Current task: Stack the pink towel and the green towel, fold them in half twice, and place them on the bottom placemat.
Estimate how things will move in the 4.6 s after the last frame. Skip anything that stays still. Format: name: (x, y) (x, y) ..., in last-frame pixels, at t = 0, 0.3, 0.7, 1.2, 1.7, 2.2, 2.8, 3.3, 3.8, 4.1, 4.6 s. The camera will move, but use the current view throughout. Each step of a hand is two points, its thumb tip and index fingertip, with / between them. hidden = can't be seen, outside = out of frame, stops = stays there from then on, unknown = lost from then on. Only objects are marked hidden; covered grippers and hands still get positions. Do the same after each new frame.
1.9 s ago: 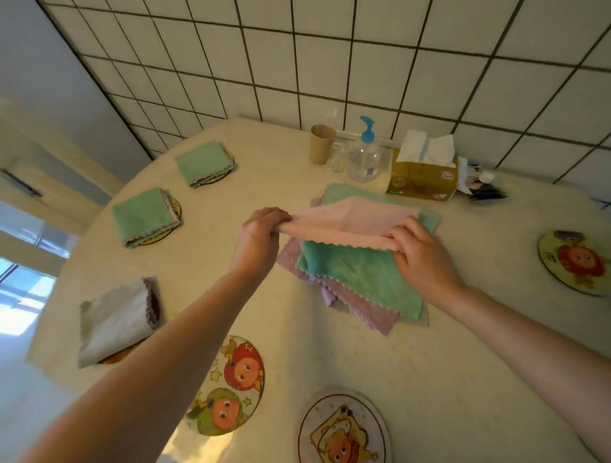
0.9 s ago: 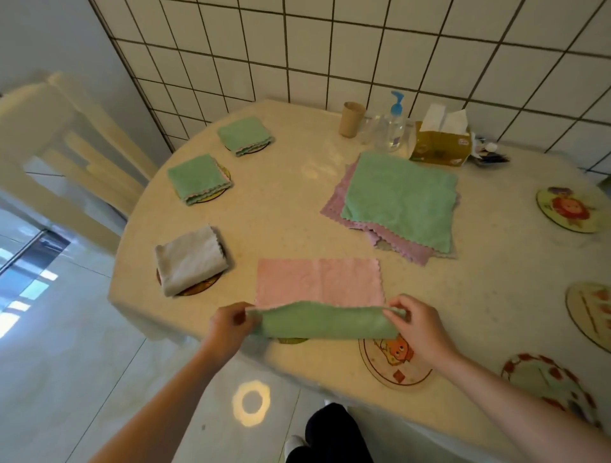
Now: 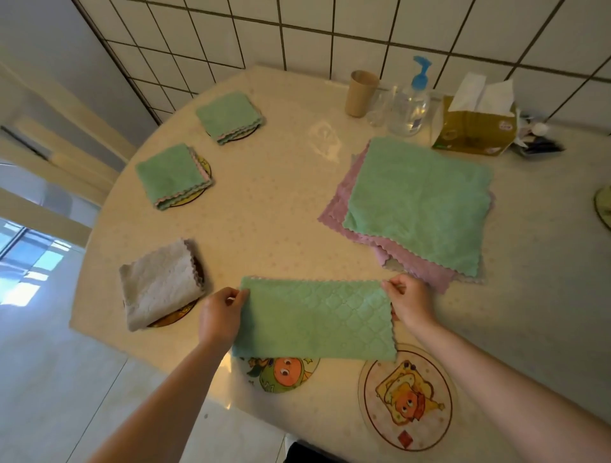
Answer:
green and pink two-sided towel: (315, 319) (316, 316) (314, 316) (314, 316) (313, 317) (315, 376) (291, 362) (292, 353) (295, 351) (294, 350) (272, 342)
left hand: (243, 287)/(246, 297) (245, 285)/(242, 293) (307, 375)/(312, 344) (252, 390)/(259, 353) (300, 380)/(300, 345) (329, 440)/(344, 404) (267, 370)/(274, 386) (257, 363)/(260, 372) (274, 375)/(256, 348) (272, 378)/(252, 347) (245, 344)/(239, 353)
right hand: (382, 282)/(385, 289) (382, 280)/(386, 283) (370, 367)/(346, 340) (418, 394)/(370, 357) (394, 368)/(369, 354) (384, 405)/(352, 390) (326, 366)/(325, 364) (324, 340)/(328, 349) (315, 347)/(330, 333) (309, 345)/(322, 341) (297, 330)/(294, 319)

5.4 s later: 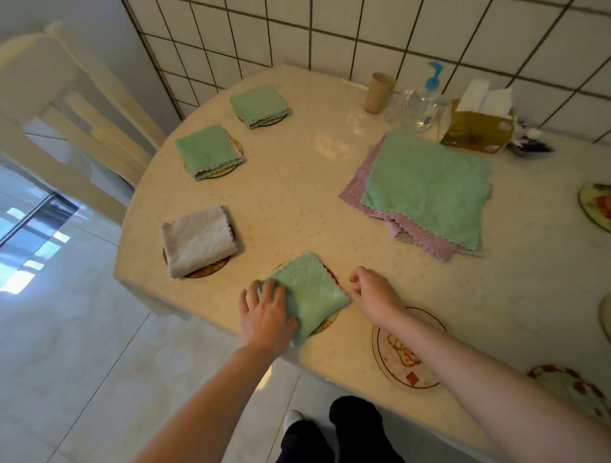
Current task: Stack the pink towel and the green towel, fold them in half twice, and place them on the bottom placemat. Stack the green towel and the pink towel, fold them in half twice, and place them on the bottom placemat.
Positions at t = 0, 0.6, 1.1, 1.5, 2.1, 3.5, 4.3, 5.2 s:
green and pink two-sided towel: (428, 186) (428, 186) (434, 170) (445, 151) (454, 301) (437, 323) (453, 321) (463, 327)
left hand: (298, 315)/(285, 285) (417, 251)/(422, 228) (419, 213)/(417, 205) (395, 168)/(395, 163) (421, 356)/(405, 350) (380, 278)/(377, 284) (429, 379)/(419, 344) (478, 396)/(476, 345)
right hand: (349, 287)/(351, 278) (465, 262)/(472, 247) (490, 200)/(496, 198) (534, 161)/(539, 162) (558, 361)/(533, 353) (511, 302)/(513, 314) (537, 404)/(493, 366) (545, 379)/(526, 374)

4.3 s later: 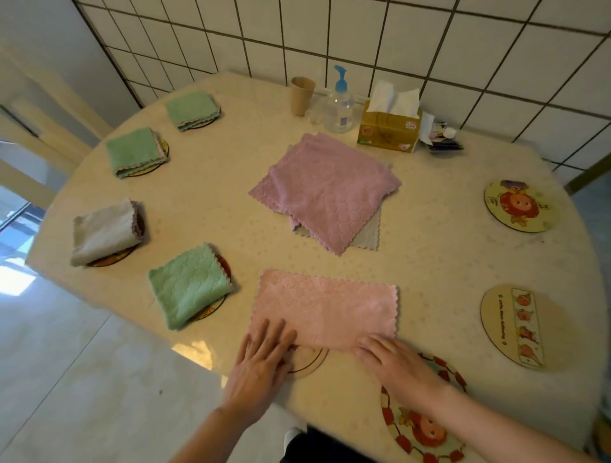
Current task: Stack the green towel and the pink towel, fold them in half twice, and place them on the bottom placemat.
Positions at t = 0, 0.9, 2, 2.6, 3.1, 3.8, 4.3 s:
green and pink two-sided towel: (325, 309) (326, 314) (302, 330) (302, 332) (307, 333) (292, 339) (284, 330)
left hand: (289, 363)/(290, 331) (335, 381)/(337, 331) (284, 338)/(285, 334) (265, 339)/(259, 339) (270, 324)/(266, 331) (247, 334)/(236, 324) (287, 245)/(300, 228)
right hand: (397, 391)/(361, 354) (389, 363)/(371, 358) (327, 306)/(332, 315) (321, 310)/(331, 307) (312, 317)/(333, 314) (328, 322)/(329, 319) (322, 238)/(330, 232)

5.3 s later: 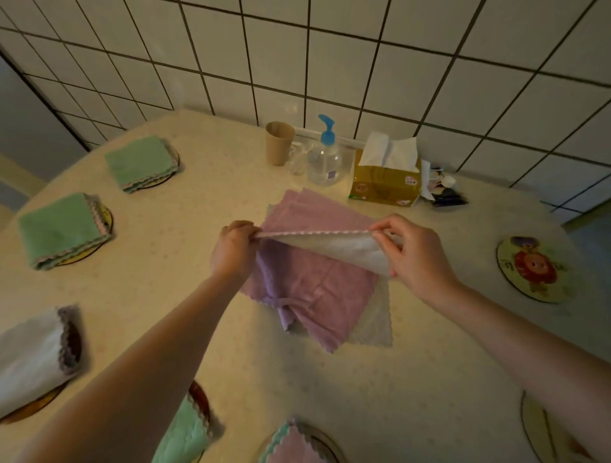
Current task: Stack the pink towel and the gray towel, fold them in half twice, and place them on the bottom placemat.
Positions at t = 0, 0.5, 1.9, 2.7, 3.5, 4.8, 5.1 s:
pink and gray two-sided towel: (323, 243) (384, 278) (459, 433) (470, 439) (478, 451) outside outside
left hand: (254, 240)/(260, 233) (303, 304)/(309, 282) (370, 414)/(374, 428) outside/(463, 445) outside outside outside
right hand: (374, 232)/(371, 230) (501, 294)/(490, 288) (508, 371)/(513, 375) (536, 432)/(517, 411) outside outside outside

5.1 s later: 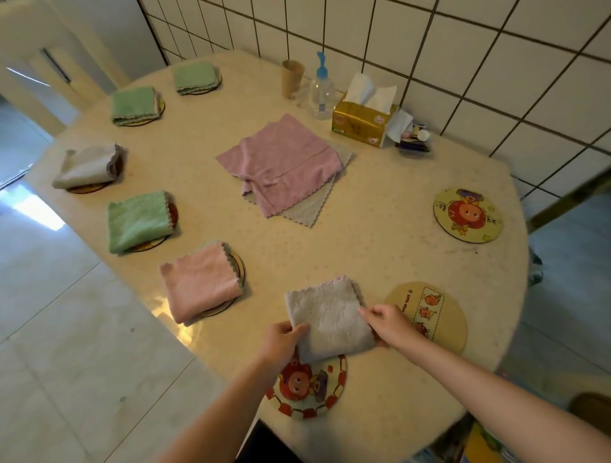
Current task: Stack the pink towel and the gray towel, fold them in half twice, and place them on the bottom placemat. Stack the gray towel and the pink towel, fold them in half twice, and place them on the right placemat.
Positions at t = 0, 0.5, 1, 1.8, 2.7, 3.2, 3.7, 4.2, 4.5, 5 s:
pink and gray two-sided towel: (328, 319) (332, 322) (332, 323) (305, 357) stops
pink and gray two-sided towel: (282, 163) (282, 163) (282, 163) (282, 163) (272, 148) (269, 131) (293, 106) (365, 266) (377, 294) (377, 267)
left hand: (308, 324)/(312, 332) (302, 328)/(298, 337) (314, 319)/(306, 321) (261, 366)/(250, 346) (224, 186)/(243, 168) (243, 165)/(251, 158) (244, 109)/(251, 102) (305, 297)/(310, 288) (308, 325)/(318, 321) (317, 237)/(317, 241)
right hand: (359, 309)/(363, 326) (362, 317)/(369, 321) (353, 321)/(358, 324) (349, 350)/(351, 353) (258, 217)/(267, 207) (278, 149)/(279, 154) (330, 110)/(331, 110) (415, 327)/(410, 304) (438, 356)/(429, 350) (434, 258)/(431, 269)

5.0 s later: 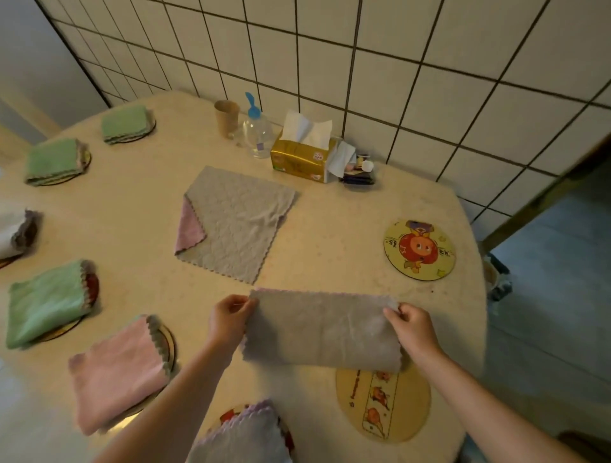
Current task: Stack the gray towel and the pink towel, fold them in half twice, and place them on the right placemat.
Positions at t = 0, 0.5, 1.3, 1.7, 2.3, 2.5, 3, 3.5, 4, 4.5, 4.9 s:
pink and gray two-sided towel: (323, 328) (322, 326) (322, 325) (321, 325) (329, 390) (317, 387) (307, 355) (307, 352) (306, 355) (304, 348) (351, 353)
left hand: (254, 300)/(255, 304) (253, 290)/(254, 292) (306, 384)/(302, 344) (323, 375)/(313, 330) (324, 444)/(345, 414) (310, 435)/(327, 407) (276, 366)/(279, 383) (268, 354)/(257, 346) (273, 336)/(273, 325) (278, 341)/(281, 317) (322, 380)/(325, 334)
right hand: (385, 308)/(383, 321) (384, 299)/(385, 315) (403, 409)/(364, 363) (384, 365)/(368, 355) (399, 409)/(354, 392) (383, 422)/(343, 405) (334, 343)/(342, 357) (335, 338)/(341, 337) (326, 355)/(340, 332) (328, 358)/(333, 330) (381, 334)/(388, 308)

